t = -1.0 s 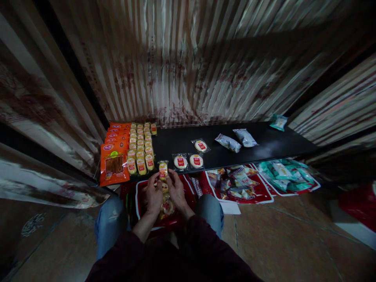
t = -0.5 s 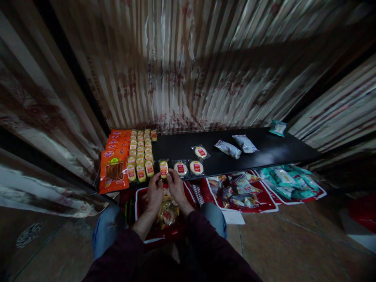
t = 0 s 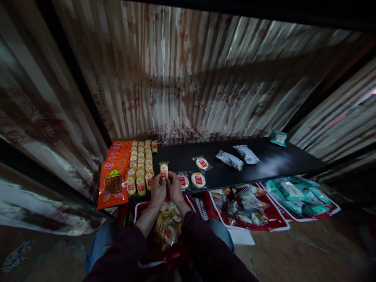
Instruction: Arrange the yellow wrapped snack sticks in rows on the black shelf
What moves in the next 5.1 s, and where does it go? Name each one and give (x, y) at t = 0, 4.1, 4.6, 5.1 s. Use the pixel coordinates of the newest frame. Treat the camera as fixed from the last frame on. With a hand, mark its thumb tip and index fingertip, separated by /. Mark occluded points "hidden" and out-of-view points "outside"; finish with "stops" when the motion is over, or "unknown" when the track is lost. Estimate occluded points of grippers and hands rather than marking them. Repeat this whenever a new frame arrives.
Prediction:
yellow wrapped snack with red label: (164, 171) (155, 152) stops
left hand: (163, 181)/(163, 174) (171, 157)/(168, 154) (167, 169)/(167, 169) (167, 196)/(168, 192)

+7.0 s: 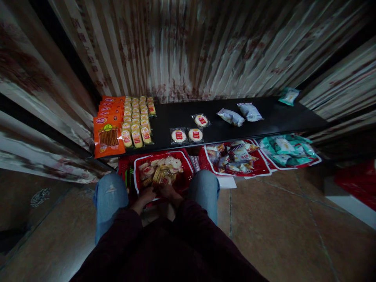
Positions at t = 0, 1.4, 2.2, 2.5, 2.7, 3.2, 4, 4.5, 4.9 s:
yellow wrapped snack with red label: hidden (157, 186) (159, 179) (159, 177) (159, 172) (160, 163) (161, 157) (162, 153) (161, 153)
left hand: (154, 195)/(155, 195) (157, 183)/(157, 182) (153, 176)/(154, 174) (154, 174)/(153, 171) (156, 171)/(155, 168) (157, 162)/(156, 161) (160, 156)/(157, 153) (160, 156)/(157, 156) (163, 155)/(161, 154)
right hand: (159, 188)/(156, 188) (162, 177)/(161, 176) (165, 179)/(167, 178) (165, 179)/(167, 180) (166, 178)/(167, 179) (168, 171)/(169, 172) (168, 161)/(167, 157) (167, 160)/(166, 155) (164, 161)/(163, 154)

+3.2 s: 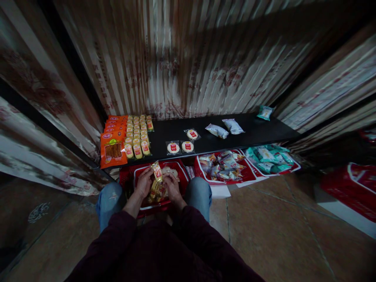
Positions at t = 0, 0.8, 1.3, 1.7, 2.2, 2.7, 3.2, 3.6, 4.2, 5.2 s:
yellow wrapped snack with red label: (157, 171) (158, 165) (159, 162) (157, 162) (156, 162) (156, 163) (155, 164) (154, 163) (155, 162) (158, 154)
left hand: (154, 169)/(154, 169) (157, 164)/(155, 163) (157, 164)/(155, 165) (159, 163)/(158, 163) (158, 165)/(157, 164) (154, 166)/(153, 166) (154, 165)/(154, 164) (153, 165)/(152, 164) (153, 166)/(152, 162) (156, 162)/(156, 158)
right hand: (163, 177)/(165, 178) (163, 168)/(163, 166) (163, 168)/(162, 163) (160, 169)/(160, 163) (158, 172)/(158, 164) (161, 171)/(159, 165) (159, 171)/(158, 164) (161, 171)/(156, 166) (158, 170)/(158, 164) (162, 160)/(164, 154)

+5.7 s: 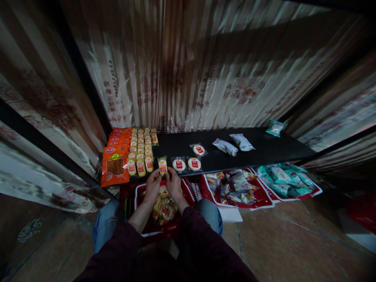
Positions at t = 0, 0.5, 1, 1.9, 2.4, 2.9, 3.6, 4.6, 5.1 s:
yellow wrapped snack with red label: (163, 166) (163, 158) (161, 152) (158, 144) (156, 144) stops
left hand: (160, 176)/(161, 170) (163, 168)/(164, 161) (165, 159)/(164, 155) (172, 145)/(170, 142) unknown
right hand: (167, 173)/(165, 168) (166, 164)/(165, 159) (164, 159)/(162, 153) (161, 151)/(159, 148) stops

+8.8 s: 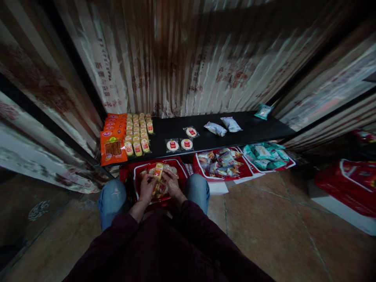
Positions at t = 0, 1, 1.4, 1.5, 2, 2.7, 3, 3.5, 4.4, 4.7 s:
yellow wrapped snack with red label: (158, 171) (160, 164) (160, 163) (160, 163) (159, 162) (157, 162) (157, 162) (157, 163) stops
left hand: (156, 178)/(154, 178) (157, 171)/(156, 171) (158, 171)/(156, 169) (159, 171)/(157, 168) (159, 168)/(160, 168) (157, 167)/(157, 166) (156, 168)/(156, 166) (157, 169)/(156, 168) stops

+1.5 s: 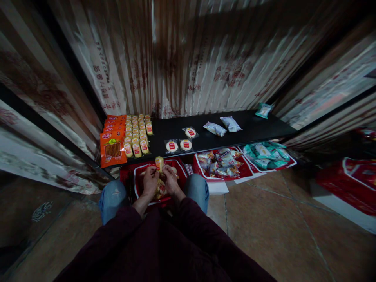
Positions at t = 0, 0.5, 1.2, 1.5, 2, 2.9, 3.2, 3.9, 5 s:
yellow wrapped snack with red label: (159, 164) (158, 164) (156, 163) (155, 164) (156, 164) (157, 164) (159, 165) (160, 164) (159, 156)
left hand: (158, 172)/(156, 169) (158, 169)/(158, 169) (156, 168)/(156, 167) (155, 169)/(155, 168) (156, 170)/(155, 170) (158, 171)/(157, 169) (158, 169)/(157, 169) (157, 168)/(157, 166) (157, 167)/(159, 160)
right hand: (163, 169)/(164, 168) (161, 169)/(162, 165) (160, 174)/(159, 165) (161, 173)/(159, 167) (162, 172)/(159, 169) (161, 172)/(159, 169) (165, 174)/(161, 166) (163, 171)/(162, 166) (163, 162)/(161, 156)

